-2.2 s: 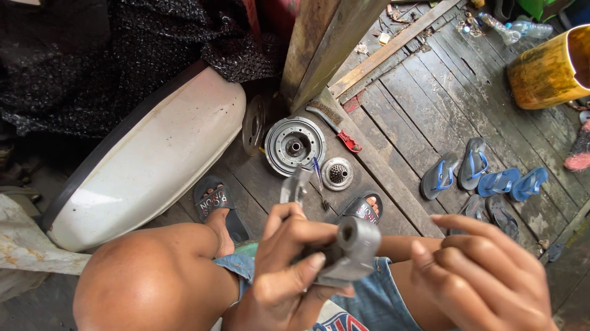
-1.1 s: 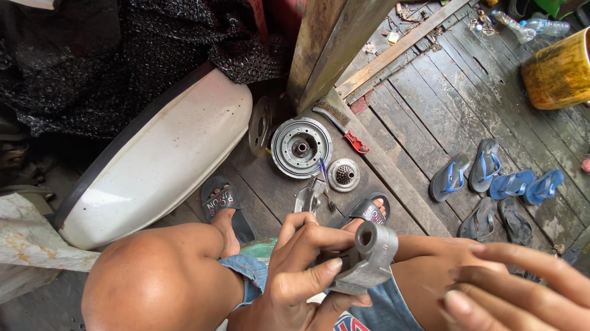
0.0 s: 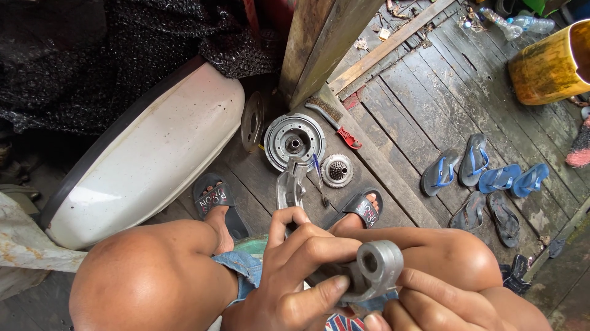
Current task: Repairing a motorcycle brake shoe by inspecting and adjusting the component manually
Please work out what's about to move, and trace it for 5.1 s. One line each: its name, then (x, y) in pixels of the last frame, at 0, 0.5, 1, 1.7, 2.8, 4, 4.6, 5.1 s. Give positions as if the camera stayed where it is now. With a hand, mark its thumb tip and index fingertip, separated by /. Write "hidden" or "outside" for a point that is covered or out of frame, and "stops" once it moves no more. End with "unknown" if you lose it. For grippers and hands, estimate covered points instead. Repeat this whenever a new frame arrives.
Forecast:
curved metal brake shoe: (336, 262) (332, 264) (325, 254) (310, 260) (327, 250) (322, 263) (319, 265) (312, 263)
small piece of sandpaper: hidden hidden hidden (394, 257) (359, 302) hidden (364, 306) (365, 300)
left hand: (340, 275)/(343, 283) (335, 273)/(344, 274) (329, 268)/(339, 269) (313, 319)/(308, 288) (332, 293)/(328, 276) (334, 301)/(329, 292) (332, 299)/(328, 295) (330, 290)/(327, 288)
right hand: (413, 296)/(399, 281) (388, 305)/(391, 299) (377, 295)/(392, 296) (415, 261)/(407, 242) (413, 301)/(377, 300) (424, 292)/(379, 289) (421, 282)/(374, 291) (409, 298)/(387, 278)

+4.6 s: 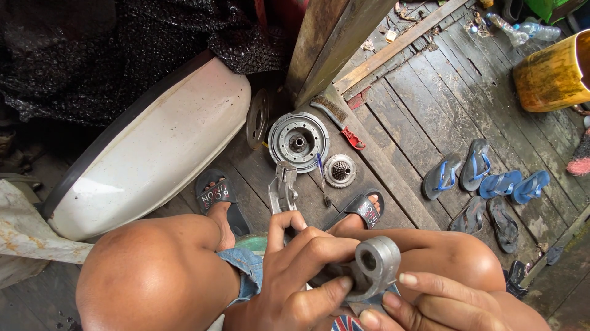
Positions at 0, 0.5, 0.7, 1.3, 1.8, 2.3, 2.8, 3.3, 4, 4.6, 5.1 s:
curved metal brake shoe: (336, 262) (329, 260) (333, 262) (339, 274) (340, 277) (327, 265) (298, 264) (312, 261) (325, 268) (316, 265) (309, 259)
small piece of sandpaper: (369, 305) (369, 300) (371, 303) (371, 317) (369, 316) (359, 306) (369, 316) (376, 324) (359, 319) (359, 301) (363, 285)
left hand: (349, 296)/(344, 292) (347, 287)/(344, 285) (352, 299)/(344, 288) (357, 309)/(344, 299) (356, 322)/(345, 301) (337, 294)/(339, 295) (317, 270)/(332, 259) (342, 273)/(337, 271) (340, 291)/(340, 293) (324, 274)/(342, 255) (332, 269)/(334, 276)
right hand: (426, 284)/(380, 290) (412, 299)/(391, 278) (428, 313)/(399, 298) (429, 316)/(408, 303) (429, 310)/(407, 289) (403, 312)/(372, 309) (394, 281)/(378, 300) outside/(423, 295) (422, 317)/(383, 312) (404, 326)/(379, 297) (400, 287)/(376, 296)

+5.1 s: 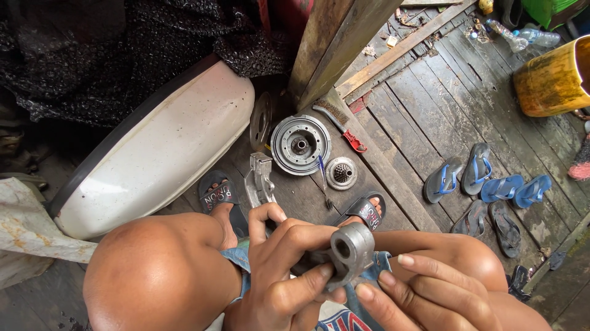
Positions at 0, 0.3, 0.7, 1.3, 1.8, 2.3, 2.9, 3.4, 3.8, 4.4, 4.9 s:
curved metal brake shoe: (313, 252) (270, 249) (317, 258) (357, 253) (354, 236) (340, 240) (334, 243) (334, 243) (334, 243) (326, 249) (337, 254)
small piece of sandpaper: (365, 281) hidden hidden hidden (429, 267) (366, 294) (361, 293) (359, 291) (360, 287) (367, 289) (363, 298)
left hand: (336, 262)/(338, 269) (299, 295)/(312, 288) (337, 313)/(331, 289) (356, 300)/(342, 273) (363, 278)/(353, 260) (350, 273)/(352, 264) (344, 276)/(350, 268) (343, 272)/(349, 267) (345, 268)/(347, 265) (357, 277)/(341, 280) (349, 287)/(349, 280)
right hand: (402, 284)/(378, 292) (361, 231)/(344, 203) (426, 224)/(423, 215) (503, 196)/(500, 206) (456, 280)/(448, 263) (437, 303)/(382, 298) (432, 300)/(382, 302) (424, 302)/(384, 293) (411, 302)/(392, 292) (420, 309)/(385, 298) (422, 312)/(381, 308)

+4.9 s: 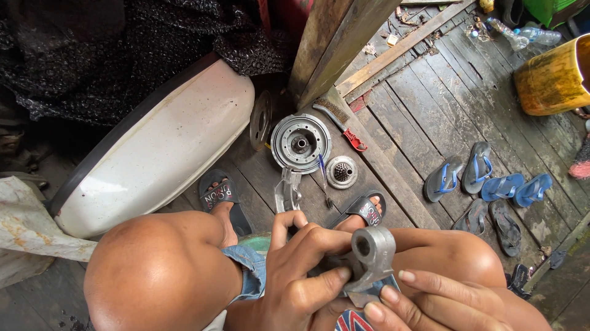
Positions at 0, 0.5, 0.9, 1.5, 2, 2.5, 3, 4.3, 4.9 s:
curved metal brake shoe: (336, 257) (324, 256) (327, 255) (331, 256) (339, 258) (333, 261) (322, 249) (328, 258) (329, 263)
small piece of sandpaper: (363, 300) (369, 290) (374, 291) (373, 303) (359, 305) (359, 307) (364, 283) hidden (368, 306)
left hand: (349, 291)/(348, 283) (347, 299)/(336, 279) (344, 295)/(337, 279) (357, 295)/(344, 280) (344, 276)/(351, 281) (339, 275)/(348, 276) (354, 279)/(340, 275) (347, 305)/(338, 284) (345, 308)/(328, 295)
right hand: (422, 314)/(381, 310) (404, 293)/(386, 275) (422, 318)/(397, 294) (431, 318)/(395, 317) (427, 310)/(376, 321) (427, 312)/(373, 324) (407, 308)/(393, 287) unknown

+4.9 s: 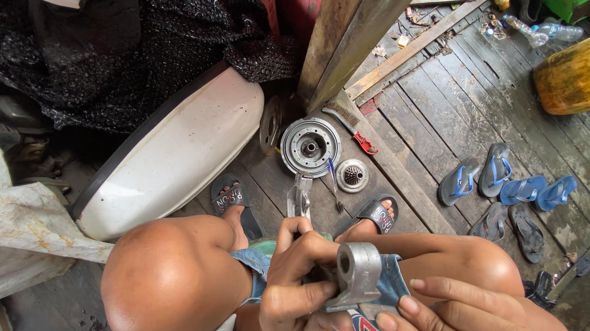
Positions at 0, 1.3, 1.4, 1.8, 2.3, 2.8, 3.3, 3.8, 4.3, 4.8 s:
curved metal brake shoe: (332, 267) (330, 247) (331, 247) (328, 247) (334, 246) (347, 254) (339, 242) (341, 240) (338, 238) (343, 242)
small piece of sandpaper: (376, 311) (368, 286) (367, 287) (364, 289) (361, 281) (360, 288) (404, 271) (366, 269) (368, 263) (360, 271)
left hand: (345, 312)/(332, 298) (337, 283)/(318, 271) (335, 285)/(318, 273) (330, 285)/(315, 273) (340, 282)/(323, 271) (352, 287)/(340, 275) (349, 273)/(323, 264) (344, 273)/(328, 262) (344, 270)/(324, 260) (350, 277)/(339, 260)
right hand: (446, 308)/(399, 311) (411, 262)/(384, 257) (400, 311)/(374, 243) (402, 308)/(376, 250) (400, 254)/(359, 250) (390, 301)/(377, 289) (415, 291)/(421, 280) (408, 299)/(378, 271) (396, 280)/(384, 261) (404, 304)/(368, 272)

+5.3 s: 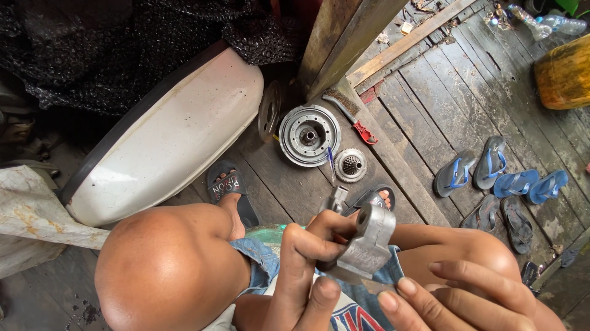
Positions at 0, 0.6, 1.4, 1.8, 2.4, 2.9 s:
curved metal brake shoe: (358, 246) (352, 238) (386, 240) (385, 238) (374, 197) (295, 141)
small piece of sandpaper: (376, 288) (381, 256) (407, 234) (407, 219) (422, 160) (463, 88)
left hand: (328, 277)/(338, 265) (328, 298)/(335, 256) (374, 287)/(359, 249) (368, 276)/(350, 236) (368, 210)/(336, 127) (300, 152)/(292, 128)
right hand: (424, 290)/(399, 293) (414, 270)/(400, 265) (429, 244)/(436, 236) (434, 226)/(433, 215) (430, 163)/(440, 157) (469, 93)/(473, 89)

